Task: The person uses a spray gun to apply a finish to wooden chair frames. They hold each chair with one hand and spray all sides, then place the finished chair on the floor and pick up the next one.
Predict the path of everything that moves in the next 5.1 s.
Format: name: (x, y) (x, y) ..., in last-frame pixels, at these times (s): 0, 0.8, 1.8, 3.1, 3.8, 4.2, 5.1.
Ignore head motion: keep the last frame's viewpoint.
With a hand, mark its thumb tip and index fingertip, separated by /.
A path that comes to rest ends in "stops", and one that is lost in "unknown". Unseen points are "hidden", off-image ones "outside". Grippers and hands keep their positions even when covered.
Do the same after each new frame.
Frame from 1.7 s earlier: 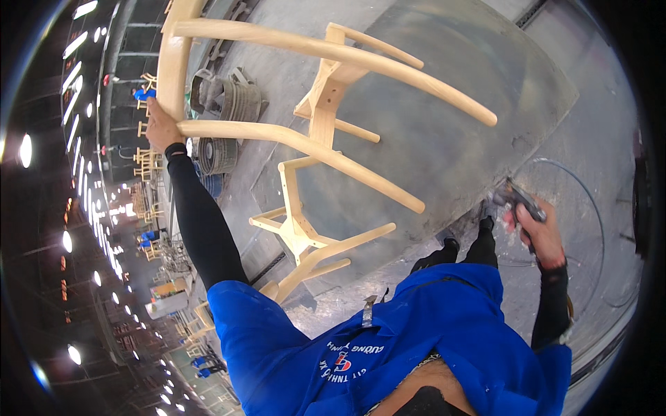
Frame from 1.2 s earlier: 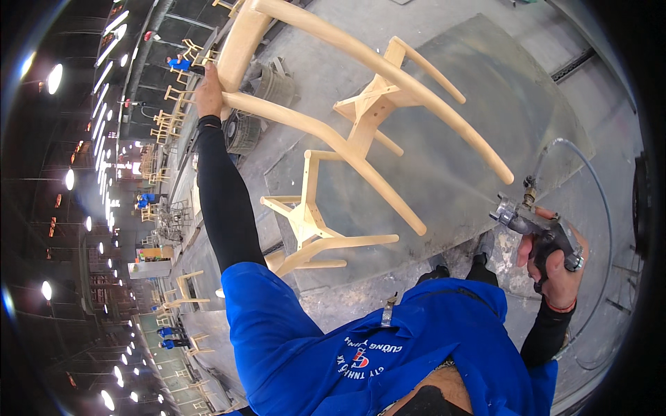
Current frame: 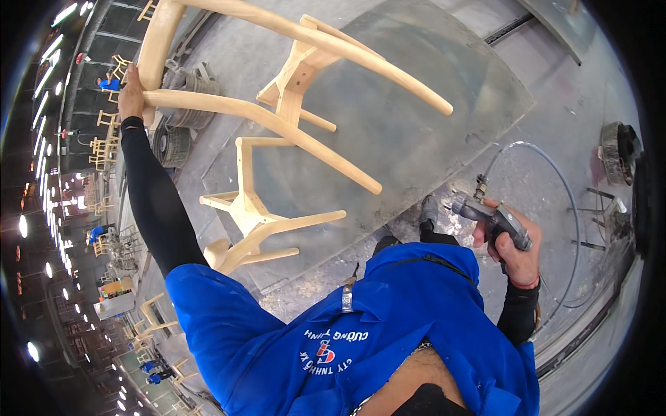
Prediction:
metal spray gun with hose: (495, 217) (570, 241) (579, 265) (546, 227) (577, 222) (574, 317) (621, 224)
light wooden chair frame: (293, 78) (299, 76) (303, 77) (370, 37) (445, 38) (434, 26) (434, 26)
left hand: (131, 65)/(135, 81) (123, 63)/(130, 70) (126, 58)/(134, 64) outside outside (398, 176)/(394, 182) (247, 245)/(231, 229)
right hand: (497, 236)/(486, 208) (578, 268)/(563, 226) (583, 317)/(581, 239) (543, 239)/(542, 210) (574, 225)/(579, 208) (561, 342)/(582, 291) (619, 239)/(621, 208)

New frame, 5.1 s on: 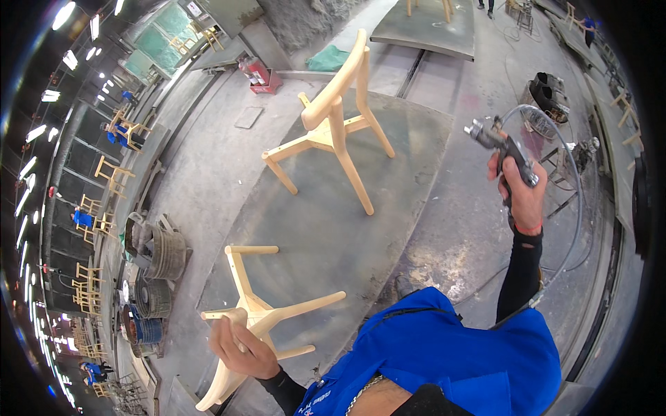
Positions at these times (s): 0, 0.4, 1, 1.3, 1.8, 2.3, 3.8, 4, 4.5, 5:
metal spray gun with hose: (505, 148) (479, 170) (383, 236) (356, 301) (377, 239) (375, 228) (340, 226) (381, 236) (323, 287) (335, 294)
light wooden chair frame: (255, 313) (250, 313) (228, 316) (220, 313) (220, 308) (228, 303) (240, 308) (240, 305) (236, 280) (238, 280)
left hand: (241, 327)/(227, 319) (240, 309)/(240, 315) (181, 372)/(191, 369) (145, 354)/(151, 354) (143, 348)/(145, 348) (139, 347)/(140, 343) (140, 371)/(143, 370) (139, 364)/(142, 363) (126, 318)/(129, 319) (123, 319)/(128, 319)
right hand: (508, 157)/(499, 140) (482, 174)/(472, 163) (383, 250)/(378, 232) (361, 316)/(350, 291) (375, 248)/(377, 244) (378, 235)/(373, 230) (335, 232)/(340, 234) (374, 243)/(379, 244) (319, 294)/(323, 297) (328, 299)/(333, 302)

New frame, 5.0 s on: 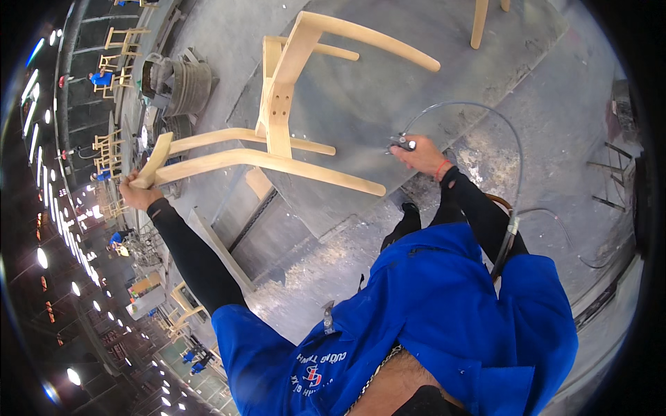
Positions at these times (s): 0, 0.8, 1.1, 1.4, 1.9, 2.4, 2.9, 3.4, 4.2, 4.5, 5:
metal spray gun with hose: (403, 145) (494, 203) (478, 234) (449, 235) (506, 210) (355, 130) (408, 138) (484, 171) (498, 238) (509, 254) (498, 210)
light wooden chair frame: (276, 104) (279, 101) (277, 101) (272, 105) (270, 109) (262, 106) (236, 118) (273, 117) (288, 113) (300, 102) (305, 96)
left hand: (124, 179)/(129, 177) (127, 174)/(134, 161) (125, 174)/(136, 157) (121, 176)/(136, 160) (126, 174)/(136, 165) (131, 189)/(136, 190) (154, 208)/(154, 207) (172, 198)/(165, 184) (156, 176)/(154, 169) (157, 173)/(153, 168) (163, 167)/(161, 162)
right hand: (393, 148)/(396, 153) (498, 222)/(487, 193) (502, 292)/(478, 195) (464, 294)/(449, 184) (518, 239)/(499, 177) (359, 165)/(344, 119) (408, 163)/(393, 123) (485, 205)/(480, 146) (492, 265)/(497, 213) (508, 267)/(501, 246) (490, 214)/(489, 212)

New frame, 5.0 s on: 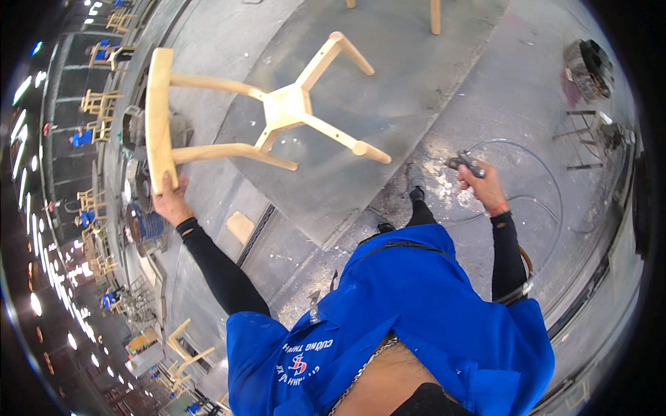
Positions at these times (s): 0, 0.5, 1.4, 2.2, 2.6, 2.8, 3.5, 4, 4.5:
metal spray gun with hose: (466, 163) (444, 150) (456, 218) (381, 217) (430, 202) (457, 211) (438, 239) (410, 229) (330, 151)
light wooden chair frame: (286, 107) (280, 113) (277, 115) (240, 112) (244, 104) (245, 102) (237, 107) (238, 106) (243, 94)
left hand: (166, 173)/(162, 172) (156, 162)/(154, 160) (332, 173)/(322, 173) (211, 178)/(222, 163) (214, 166)/(222, 157) (211, 164)/(220, 157) (200, 155)/(211, 150) (199, 154)/(210, 147) (219, 148)/(215, 144)
right hand: (460, 167)/(459, 169) (438, 163)/(437, 141) (453, 234)/(454, 201) (387, 238)/(381, 197) (427, 224)/(433, 181) (454, 230)/(459, 192) (443, 253)/(438, 227) (414, 245)/(409, 217) (328, 161)/(326, 151)

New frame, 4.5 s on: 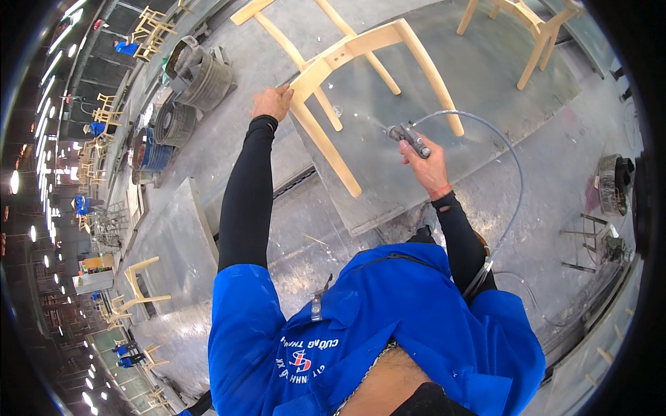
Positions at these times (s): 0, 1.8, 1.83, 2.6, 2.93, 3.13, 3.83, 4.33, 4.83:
metal spray gun with hose: (408, 139) (599, 213) (599, 209) (583, 156) (541, 136) (533, 122) hidden hidden hidden
light wooden chair frame: (338, 54) (362, 57) (364, 58) (408, 100) (413, 96) (416, 96) stops
left hand: (290, 91)/(284, 87) (330, 116)/(320, 109) (334, 118)/(324, 109) (395, 168)/(391, 141) (402, 163)/(397, 138) (406, 161)/(400, 138) (413, 157)/(407, 136) stops
right hand: (403, 147)/(402, 138) (604, 221)/(594, 204) (607, 221)/(596, 202) (583, 173)/(581, 146) (543, 170)/(540, 116) (537, 174)/(527, 97) unknown

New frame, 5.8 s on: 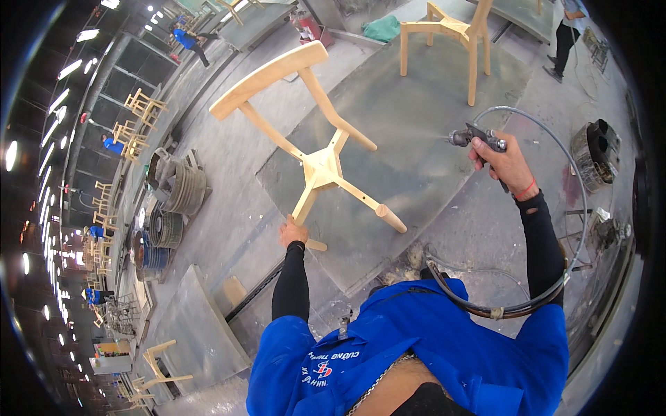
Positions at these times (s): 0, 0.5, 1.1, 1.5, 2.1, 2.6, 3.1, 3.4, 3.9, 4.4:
metal spray gun with hose: (478, 137) (484, 162) (484, 222) (511, 231) (519, 169) (517, 158) (513, 223) (503, 207) (488, 236) (468, 276)
light wooden chair frame: (322, 167) (319, 169) (316, 168) (323, 165) (332, 163) (326, 152) (324, 147) (320, 148) stops
left hand: (302, 228)/(289, 215) (313, 257)/(294, 249) (332, 249)/(327, 248) (386, 202)/(360, 197) (342, 241)/(337, 227) (311, 217)/(300, 210) (279, 201)/(287, 198) (281, 196)/(283, 199) (263, 202)/(281, 193) (266, 192)/(285, 188)
right hand: (473, 138)/(470, 141) (484, 167)/(475, 162) (477, 226)/(478, 229) (507, 236)/(504, 235) (522, 177)/(513, 160) (519, 163)/(508, 155) (510, 227)/(508, 219) (500, 217)/(497, 199) (492, 253)/(481, 226) (467, 287)/(462, 268)

